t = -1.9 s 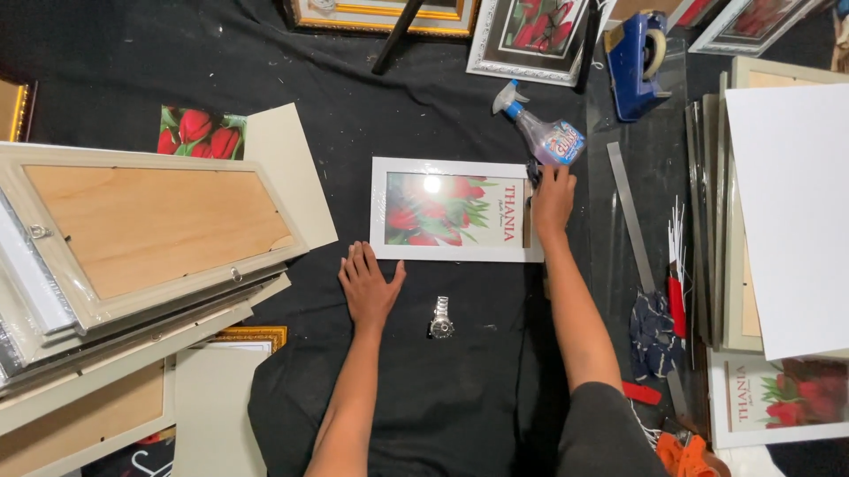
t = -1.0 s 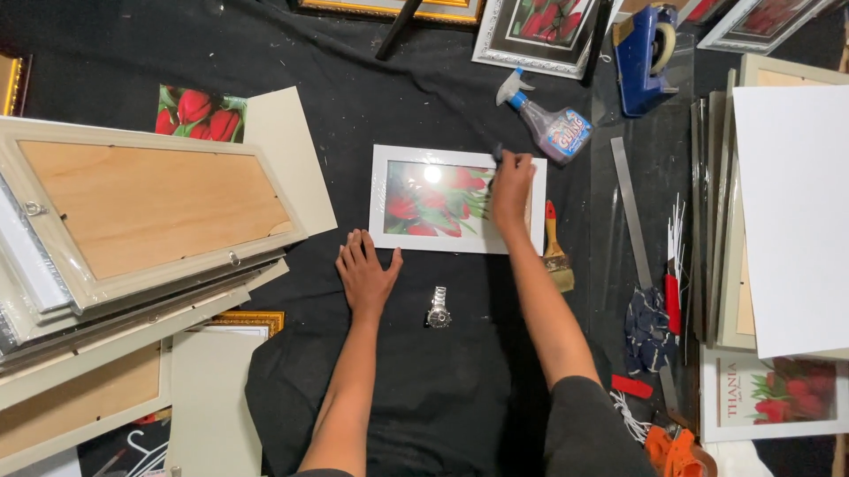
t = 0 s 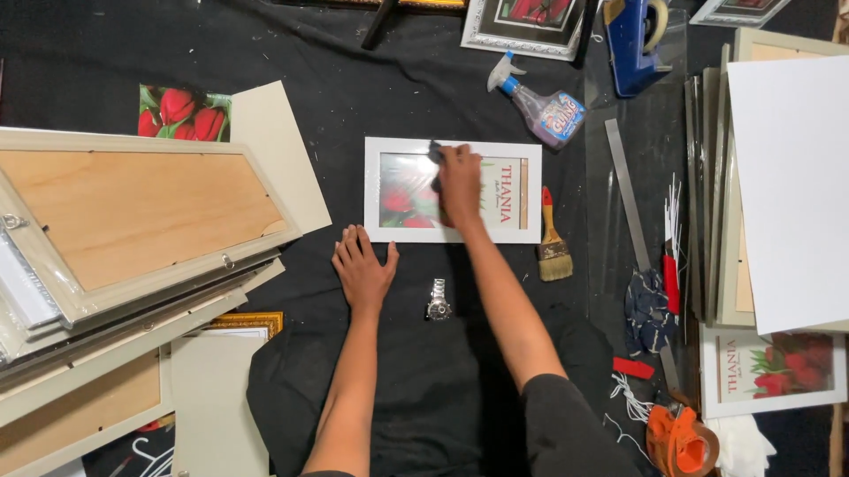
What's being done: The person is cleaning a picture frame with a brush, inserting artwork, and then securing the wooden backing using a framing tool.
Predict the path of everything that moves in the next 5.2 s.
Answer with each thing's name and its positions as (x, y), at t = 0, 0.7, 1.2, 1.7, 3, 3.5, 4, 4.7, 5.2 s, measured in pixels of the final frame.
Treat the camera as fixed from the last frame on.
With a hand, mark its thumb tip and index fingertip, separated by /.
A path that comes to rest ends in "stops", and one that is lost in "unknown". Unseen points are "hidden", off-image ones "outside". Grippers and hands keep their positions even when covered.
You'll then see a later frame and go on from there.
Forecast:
dark blue wiping cloth: (436, 152) (515, 161) (407, 225) (472, 215) (385, 246) (370, 233) (473, 221) (535, 189) (528, 232)
left hand: (393, 242)/(359, 227) (392, 240)/(359, 226) (391, 241)/(360, 226) (391, 242)/(359, 227) (369, 245)/(356, 227) (373, 245)/(357, 229) (381, 237)/(357, 229) stops
right hand: (443, 167)/(441, 151) (524, 169)/(524, 161) (416, 241)/(410, 229) (469, 228)/(472, 217) (398, 254)/(391, 245) (380, 245)/(373, 234) (476, 234)/(477, 224) (541, 197)/(542, 188) (539, 246)/(533, 236)

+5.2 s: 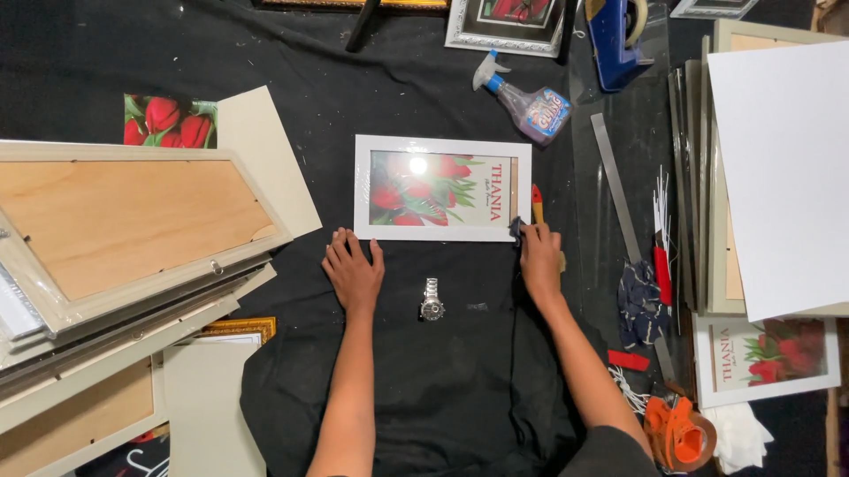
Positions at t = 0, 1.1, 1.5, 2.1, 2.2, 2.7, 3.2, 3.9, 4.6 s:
dark blue wiping cloth: (517, 228) (518, 148) (372, 138) (500, 147) (460, 142) (412, 191) (530, 195) (529, 199) (549, 203)
left hand: (373, 239)/(349, 233) (370, 240)/(347, 233) (369, 239)/(345, 231) (368, 240)/(344, 233) (368, 240)/(344, 233) (375, 240)/(347, 232) (372, 212)/(345, 192) (370, 173)/(349, 170) (386, 180)/(360, 175)
right hand: (530, 242)/(523, 232) (524, 160)/(526, 148) (379, 155)/(374, 140) (501, 162)/(505, 149) (460, 156)/(462, 143) (412, 177)/(417, 170) (518, 196)/(538, 185) (533, 171)/(544, 164) (578, 172)/(573, 168)

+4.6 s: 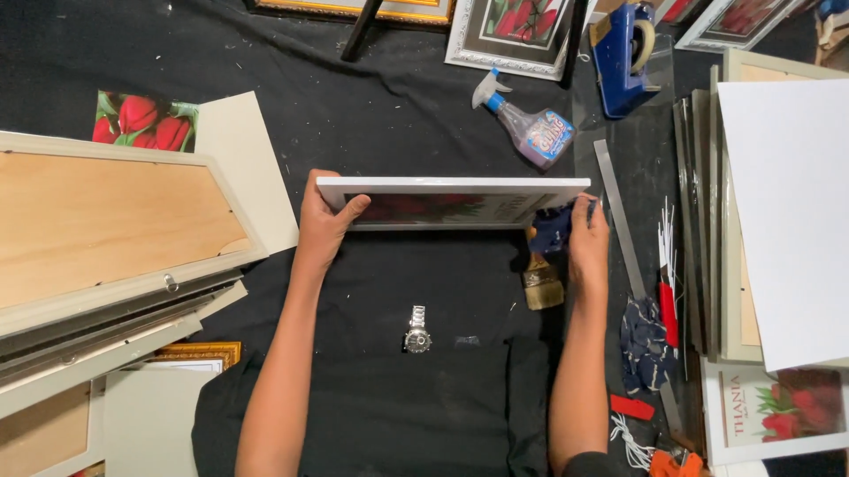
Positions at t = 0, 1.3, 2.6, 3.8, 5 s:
dark blue wiping cloth: (552, 229) (552, 202) (383, 192) (539, 199) (471, 176)
left hand: (373, 194)/(345, 188) (373, 203)/(342, 209) (366, 203)/(351, 200) stops
right hand: (584, 198)/(578, 193) (563, 192)/(565, 180) (396, 198)/(393, 185) (562, 198)/(561, 186) (440, 222)/(443, 174)

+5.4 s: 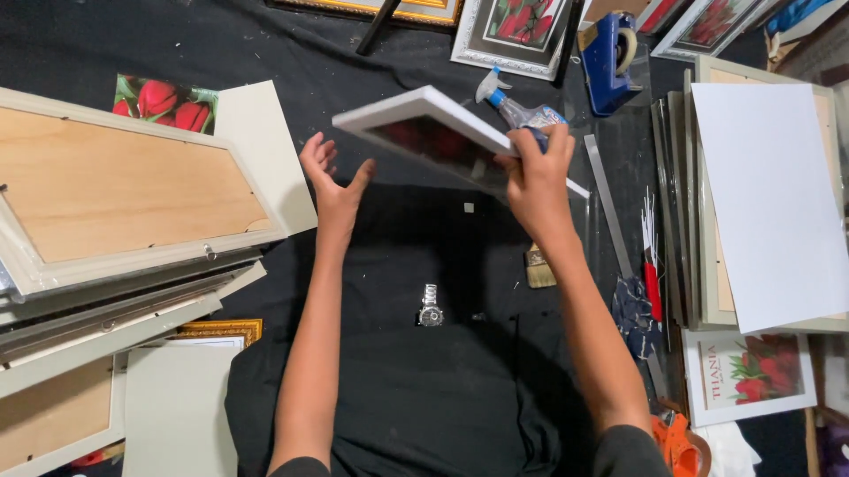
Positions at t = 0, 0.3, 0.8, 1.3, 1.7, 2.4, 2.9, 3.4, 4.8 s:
white picture frame with tulip print: (454, 148) (467, 137) (500, 171) (500, 175) (495, 170) (496, 171) (492, 172) (506, 174) (483, 172)
dark blue wiping cloth: (535, 138) (533, 181) (524, 203) (524, 196) (526, 193) (548, 193) (582, 191) (439, 188) (593, 207)
left hand: (377, 158)/(321, 135) (404, 174)/(352, 122) (443, 187)/(436, 166) (446, 180)/(429, 168) (440, 171)/(434, 164) (437, 167)/(429, 168) (433, 165)/(425, 168) (438, 176)/(430, 179) (408, 163)/(343, 125)
right hand: (498, 156)/(509, 146) (529, 161)/(536, 154) (527, 187)/(553, 156) (520, 182)/(539, 156) (517, 179)/(528, 160) (539, 203)/(554, 170) (574, 196)/(588, 172) (432, 210)/(437, 180) (599, 182)/(608, 180)

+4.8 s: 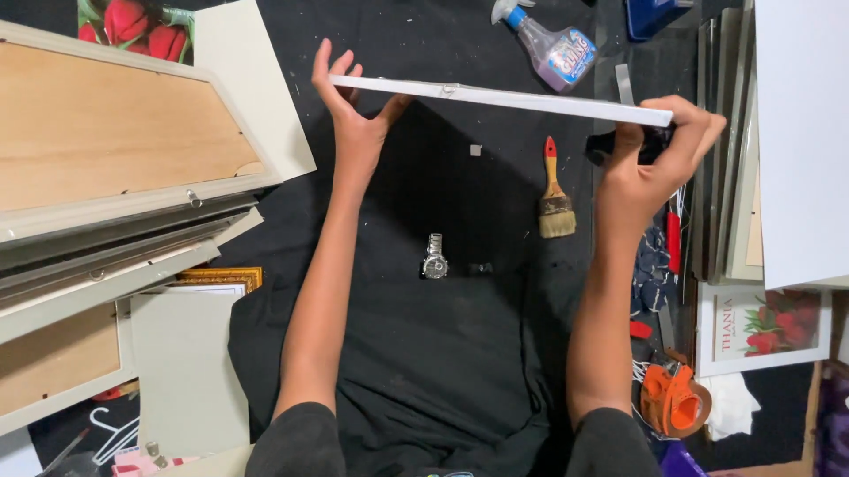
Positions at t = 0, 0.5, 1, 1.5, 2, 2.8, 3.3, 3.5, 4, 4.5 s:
dark blue wiping cloth: (624, 146) (558, 144) (582, 121) (652, 102) (562, 102) (357, 105) (634, 79) (593, 87) (385, 98) (598, 73)
left hand: (407, 94)/(330, 46) (396, 93)/(356, 73) (398, 105)/(376, 101) (406, 108)/(370, 106) (403, 106)/(372, 108) (385, 105)/(367, 107) (405, 104)/(372, 107) (402, 102)/(370, 108) (391, 104)/(370, 107) (404, 102)/(370, 107)
right hand: (634, 114)/(644, 112) (587, 113)/(609, 94) (572, 113)/(599, 93) (639, 110)/(659, 75) (563, 111)/(564, 83) (371, 117)/(358, 92) (637, 92)/(642, 66) (592, 92)/(594, 74) (393, 110)/(383, 82) (597, 97)/(613, 60)

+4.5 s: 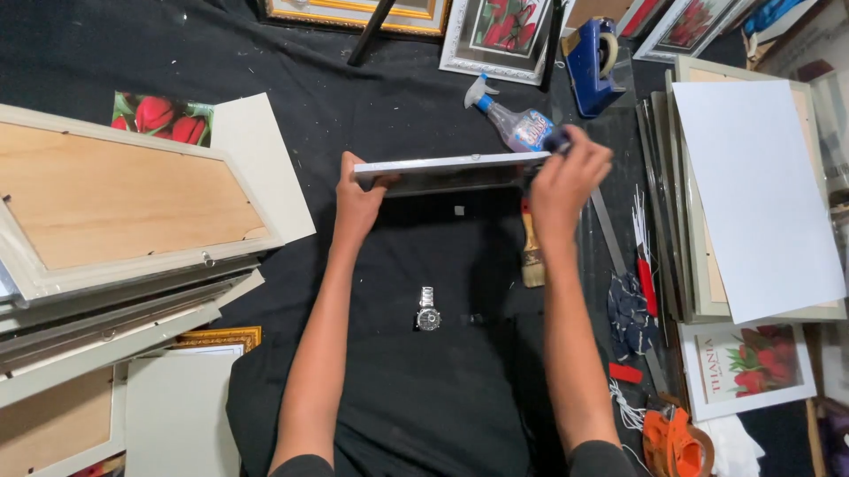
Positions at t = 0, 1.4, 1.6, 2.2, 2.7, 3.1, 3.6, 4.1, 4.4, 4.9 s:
white picture frame with tulip print: (462, 172) (460, 171) (463, 172) (466, 167) (438, 158) (395, 145) (444, 152) (443, 157) stops
dark blue wiping cloth: (554, 143) (486, 159) (428, 169) (392, 204) (425, 181) (444, 178) (480, 181) (514, 238) (566, 182) (546, 187)
left hand: (396, 172)/(367, 177) (397, 171)/(367, 175) (394, 172)/(366, 177) (388, 181)/(368, 172) (377, 167)/(345, 159) (353, 150)/(338, 136) (394, 158)/(382, 150) (403, 168)/(393, 164) (405, 170)/(397, 163) (400, 169)/(390, 165)
right hand: (556, 161)/(564, 133) (486, 163)/(487, 148) (430, 174)/(429, 156) (397, 201)/(395, 188) (427, 153)/(422, 166) (459, 146)/(435, 160) (502, 164)/(491, 168) (541, 215)/(536, 202) (557, 180)/(568, 160) (537, 182)/(549, 169)

